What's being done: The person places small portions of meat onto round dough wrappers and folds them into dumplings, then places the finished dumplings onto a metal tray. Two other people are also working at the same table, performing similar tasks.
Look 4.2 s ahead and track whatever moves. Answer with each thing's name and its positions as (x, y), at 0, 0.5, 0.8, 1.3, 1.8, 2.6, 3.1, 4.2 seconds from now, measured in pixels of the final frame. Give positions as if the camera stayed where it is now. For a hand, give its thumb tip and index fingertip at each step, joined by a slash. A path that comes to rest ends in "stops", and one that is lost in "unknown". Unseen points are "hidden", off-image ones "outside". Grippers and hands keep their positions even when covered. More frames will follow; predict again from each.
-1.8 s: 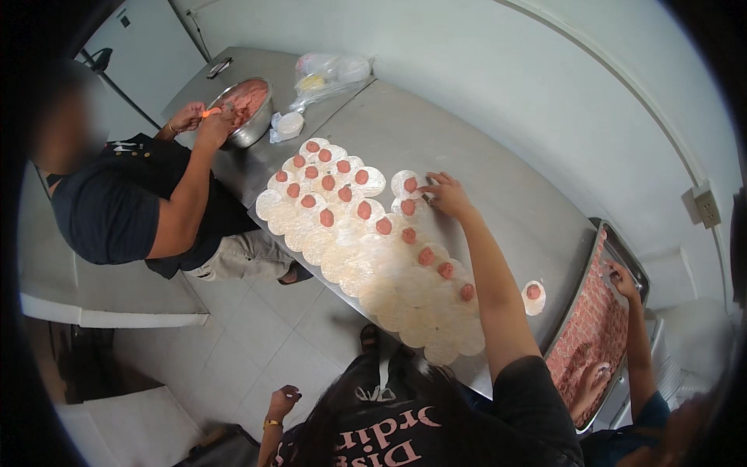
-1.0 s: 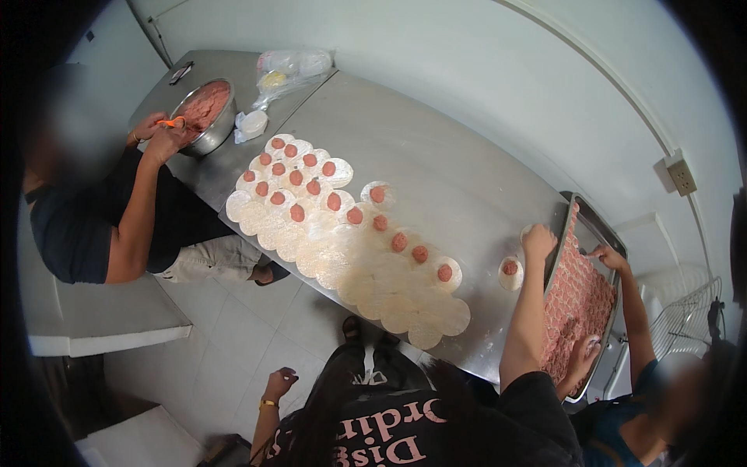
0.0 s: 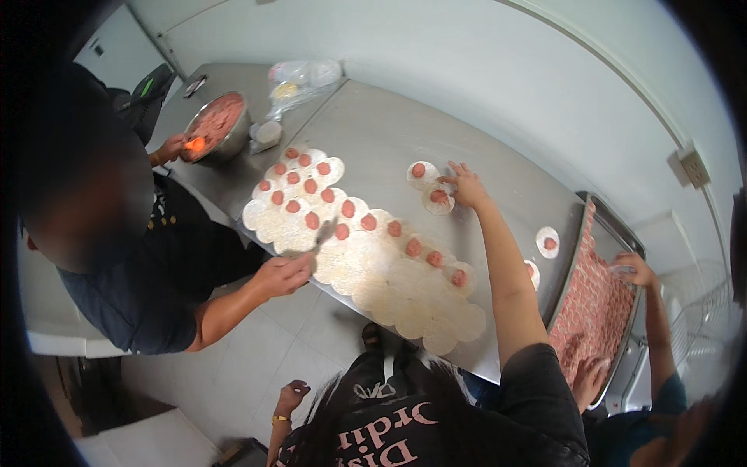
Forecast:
round wrapper with meat: (439, 198) (508, 235) (510, 241) stops
round wrapper with meat: (420, 173) (507, 208) (512, 213) (521, 221) stops
round wrapper with meat: (327, 169) (327, 169) (327, 169) (332, 171) (414, 177) (501, 296) (534, 302) (538, 303)
round wrapper with meat: (307, 160) (307, 160) (307, 160) (309, 161) (403, 153) (495, 265) (541, 276) (542, 277)
round wrapper with meat: (292, 153) (292, 153) (292, 153) (292, 153) (292, 153) (292, 153) (292, 153) (430, 190)
left hand: (308, 389)/(304, 386) (317, 379)/(312, 374) (321, 383)/(316, 379) (301, 372)/(296, 370) (295, 368)/(291, 363) (321, 364)/(316, 357) (322, 355)/(318, 347) (298, 361)/(297, 357)
right hand: (454, 198)/(438, 180) (525, 239)/(519, 225) (509, 208)/(507, 194) (350, 165)/(331, 156) (431, 182)/(418, 165) (515, 293)/(504, 279) (546, 297)/(548, 286) (443, 218)/(437, 205)

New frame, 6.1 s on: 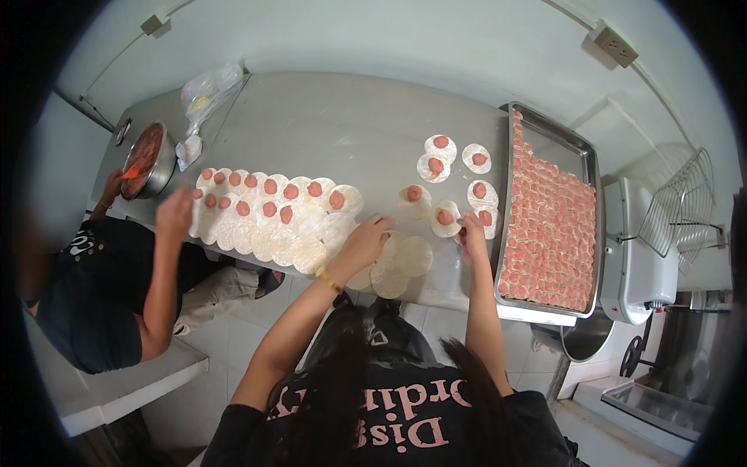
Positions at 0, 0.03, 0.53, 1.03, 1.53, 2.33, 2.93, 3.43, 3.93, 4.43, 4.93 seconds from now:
round wrapper with meat: (446, 218) (448, 219) (483, 258) (445, 266) (444, 274) (458, 271) (449, 287) (450, 292) stops
left hand: (385, 240)/(389, 229) (390, 231)/(395, 218) (433, 221)/(437, 203) (430, 263)/(433, 255) (426, 272)/(434, 266) (442, 276)/(444, 263) (444, 293)/(446, 277) (444, 298)/(443, 285) stops
right hand: (459, 218)/(457, 214) (464, 221)/(461, 216) (499, 266)/(495, 256) (455, 271)/(457, 269) (451, 284)/(453, 275) (458, 286)/(468, 272) (453, 292)/(459, 274) (453, 298)/(456, 287) stops

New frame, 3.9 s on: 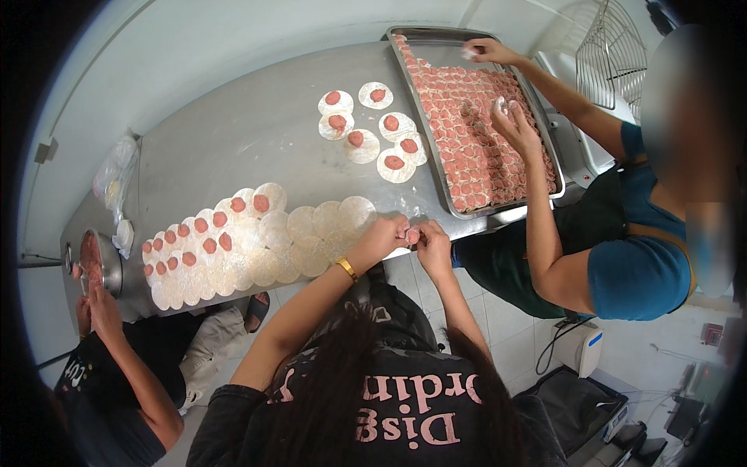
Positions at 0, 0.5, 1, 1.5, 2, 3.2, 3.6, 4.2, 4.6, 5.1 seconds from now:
round wrapper with meat: (412, 236) (414, 235) (415, 235) (416, 234) (417, 232) (463, 82) (435, 67) (433, 71) stops
left hand: (409, 243)/(403, 230) (408, 244)/(402, 231) (409, 242)/(406, 229) (409, 239)/(407, 226) (408, 238)/(406, 226) (302, 245)/(299, 238) (302, 303)/(299, 299) (319, 290)/(314, 282) (323, 288)/(318, 279) (328, 281)/(323, 272)
right hand: (421, 240)/(416, 226) (423, 239)/(418, 225) (423, 242)/(419, 224) (420, 243)/(419, 221) (422, 240)/(421, 221) (465, 86)/(467, 79) (439, 68)/(432, 64) (441, 73)/(430, 70) (439, 71)/(429, 68) (434, 73)/(426, 70)

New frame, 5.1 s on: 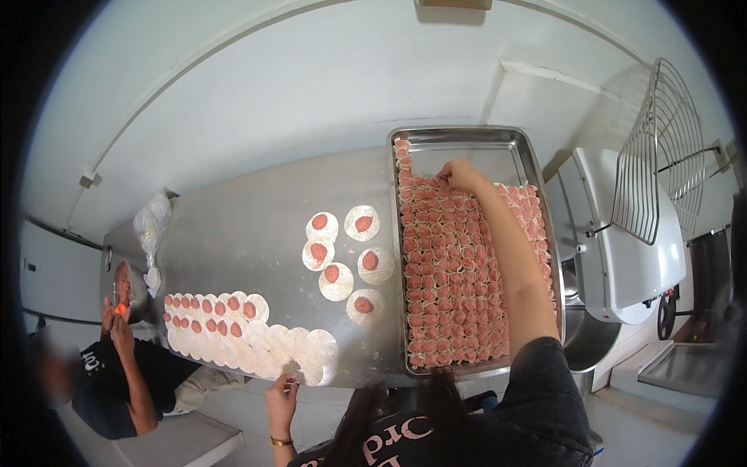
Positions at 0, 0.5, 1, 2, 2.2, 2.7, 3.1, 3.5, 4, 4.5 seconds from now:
round wrapper with meat: (253, 309) (253, 309) (253, 309) (253, 309) (253, 309) (253, 309) (257, 310) (285, 310) (360, 356) (364, 355)
left hand: (295, 385)/(292, 377) (296, 385)/(294, 377) (306, 387)/(303, 380) (320, 313)/(315, 307) (336, 280)/(329, 276) (309, 286)/(308, 279) (267, 290)/(267, 289) (291, 287)/(297, 285) (358, 334)/(361, 337) (366, 347)/(371, 337)
right hand: (447, 182)/(439, 178) (449, 181)/(439, 179) (435, 175)/(433, 175) (431, 195)/(420, 181) (406, 293)/(389, 282) (405, 351)/(389, 337) (363, 352)/(347, 340) (360, 341)/(355, 333) (384, 344)/(383, 341) (384, 352)/(383, 341)

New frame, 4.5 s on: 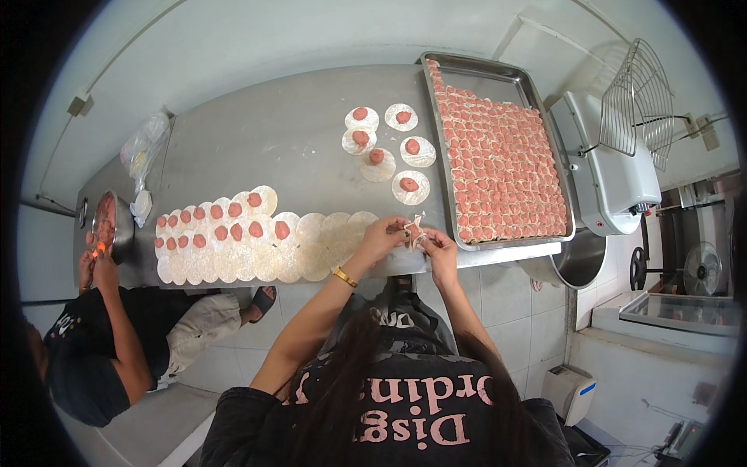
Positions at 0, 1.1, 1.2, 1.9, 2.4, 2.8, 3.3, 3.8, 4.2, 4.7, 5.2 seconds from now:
round wrapper with meat: (414, 232) (415, 239) (414, 241) (420, 243) (422, 242) (423, 239) (424, 234) (413, 235) (391, 240) (378, 241) (374, 240)
left hand: (405, 235)/(409, 226) (410, 252)/(405, 239) (410, 252)/(406, 237) (419, 255)/(411, 240) (417, 252)/(410, 239) (418, 248)/(412, 234) (419, 244)/(414, 232) (410, 236)/(408, 232) (394, 230)/(404, 228) (394, 237)/(400, 239) (385, 222)/(391, 225)
right hand: (421, 241)/(419, 229) (423, 246)/(421, 231) (426, 246)/(423, 232) (431, 248)/(425, 235) (431, 244)/(427, 231) (432, 244)/(430, 229) (432, 239)/(428, 226) (427, 242)/(422, 228) (400, 245)/(394, 226) (390, 245)/(384, 227) (386, 240)/(381, 224)

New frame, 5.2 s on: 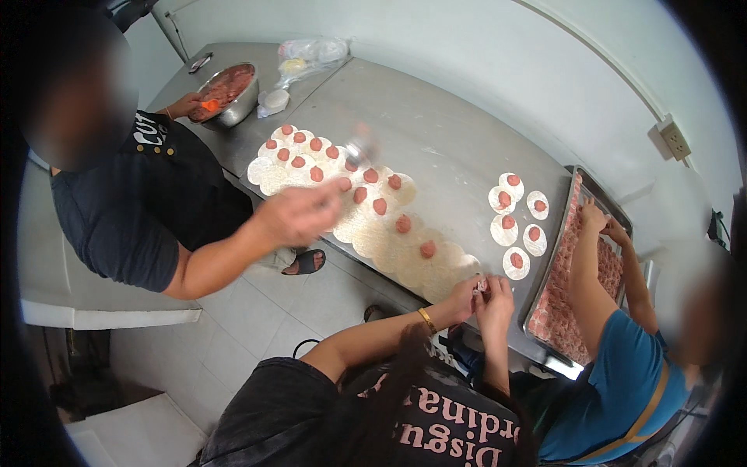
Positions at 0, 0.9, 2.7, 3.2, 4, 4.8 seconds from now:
round wrapper with meat: (481, 286) hidden (603, 229) (586, 233) (591, 231) (584, 230)
left hand: (482, 276)/(486, 281) (443, 262)/(457, 271) (361, 267)/(373, 268) (394, 271)/(403, 275) (591, 224)/(596, 226) (585, 222)/(581, 224)
right hand: (481, 292)/(487, 277) (501, 294)/(507, 281) (599, 231)/(603, 228) (588, 234)/(588, 231) (594, 235)/(596, 229) (589, 231)/(588, 225)

